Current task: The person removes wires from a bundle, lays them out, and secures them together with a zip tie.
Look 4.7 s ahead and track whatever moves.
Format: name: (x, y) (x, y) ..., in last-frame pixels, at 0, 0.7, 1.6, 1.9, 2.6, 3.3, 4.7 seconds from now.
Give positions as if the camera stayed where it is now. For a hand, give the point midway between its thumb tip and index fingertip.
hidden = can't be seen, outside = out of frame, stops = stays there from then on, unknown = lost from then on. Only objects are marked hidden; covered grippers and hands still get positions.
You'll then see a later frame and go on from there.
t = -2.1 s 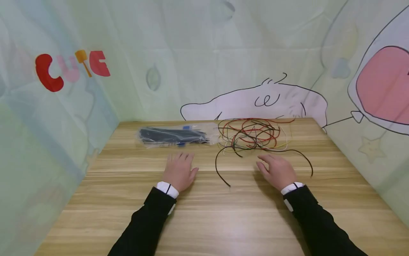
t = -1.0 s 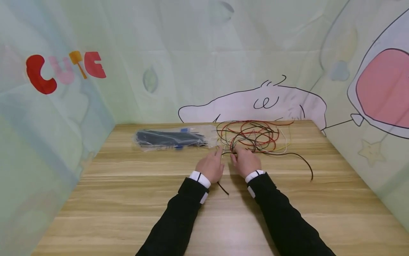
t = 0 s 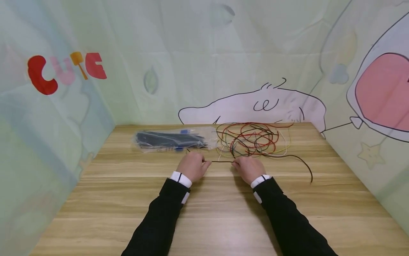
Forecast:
thick black wire: (225, 161) (222, 167) (216, 176) (214, 175) (207, 177) (204, 188) (200, 210)
left hand: (212, 163) (201, 170) (185, 181) (181, 181) (172, 180) (167, 176) (191, 184)
right hand: (237, 164) (238, 168) (248, 173) (252, 172) (261, 170) (269, 173) (259, 190)

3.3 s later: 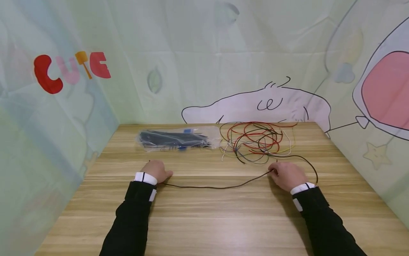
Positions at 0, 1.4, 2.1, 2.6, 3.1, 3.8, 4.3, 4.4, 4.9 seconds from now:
thick black wire: (208, 188) (205, 208) stops
green wire: hidden hidden hidden hidden (234, 151) (230, 155) (228, 160) stops
left hand: (171, 175) (195, 183) (219, 171) (237, 163) (235, 163) (230, 158) (226, 159) (225, 159) (223, 163)
right hand: (273, 173) (263, 189) (254, 164) (247, 155) (247, 159) (236, 161) (233, 164) (234, 165) (237, 164)

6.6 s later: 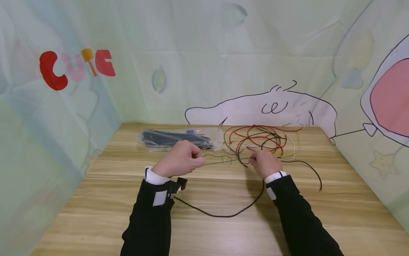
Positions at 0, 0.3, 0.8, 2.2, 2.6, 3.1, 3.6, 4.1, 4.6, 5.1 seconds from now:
green wire: (219, 163) (215, 161) (213, 146) (207, 157) (205, 182) (202, 191) (199, 196) (199, 195) (219, 197) (219, 197)
left hand: (200, 163) (197, 161) (178, 146) (166, 138) (163, 158) (163, 168) (164, 170) (166, 170) (168, 167) (194, 165)
right hand: (254, 160) (257, 158) (264, 150) (281, 140) (268, 170) (265, 184) (263, 188) (262, 188) (261, 187) (248, 171)

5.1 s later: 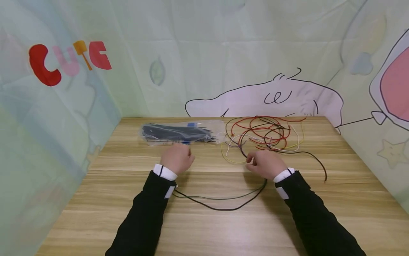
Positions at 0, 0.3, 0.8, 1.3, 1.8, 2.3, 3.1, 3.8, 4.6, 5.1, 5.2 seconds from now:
yellow wire: (233, 163) (233, 163) (233, 162) (232, 161) (230, 162) (229, 161) (226, 152) (216, 147) (196, 141) (191, 140) (191, 140)
left hand: (196, 160) (221, 165) (233, 166) (231, 167) (229, 163) (223, 163) (213, 142) (167, 126) (131, 122) (119, 122) (119, 121)
right hand: (251, 164) (242, 163) (238, 164) (236, 162) (237, 164) (239, 164) (239, 162) (241, 161) (246, 158) (251, 156) (252, 156)

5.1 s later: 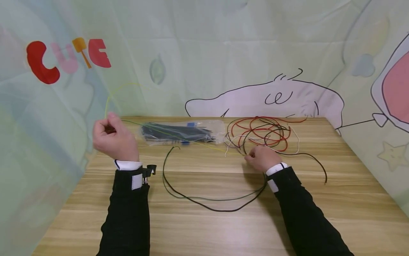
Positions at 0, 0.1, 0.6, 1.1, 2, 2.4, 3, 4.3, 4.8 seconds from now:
yellow wire: (190, 140) (191, 140) (201, 145) (209, 153) (210, 201) (212, 205) (212, 207) (218, 209) (218, 209)
left hand: (118, 121) (118, 120) (147, 114) (152, 120) (173, 160) (175, 165) (176, 170) (235, 163) (246, 162)
right hand: (251, 157) (252, 157) (255, 151) (267, 138) (260, 167) (264, 172) (264, 173) (261, 158) (257, 160)

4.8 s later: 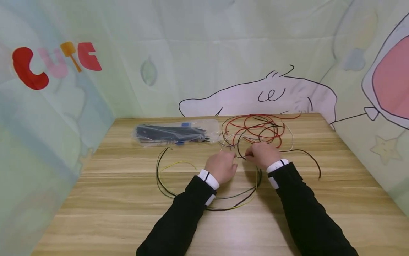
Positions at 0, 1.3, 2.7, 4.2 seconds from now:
thin dark wire: (243, 157) (237, 157) (226, 135) (218, 129)
left hand: (239, 161) (234, 160) (200, 130) (172, 121)
right hand: (250, 158) (245, 157) (253, 145) (264, 135)

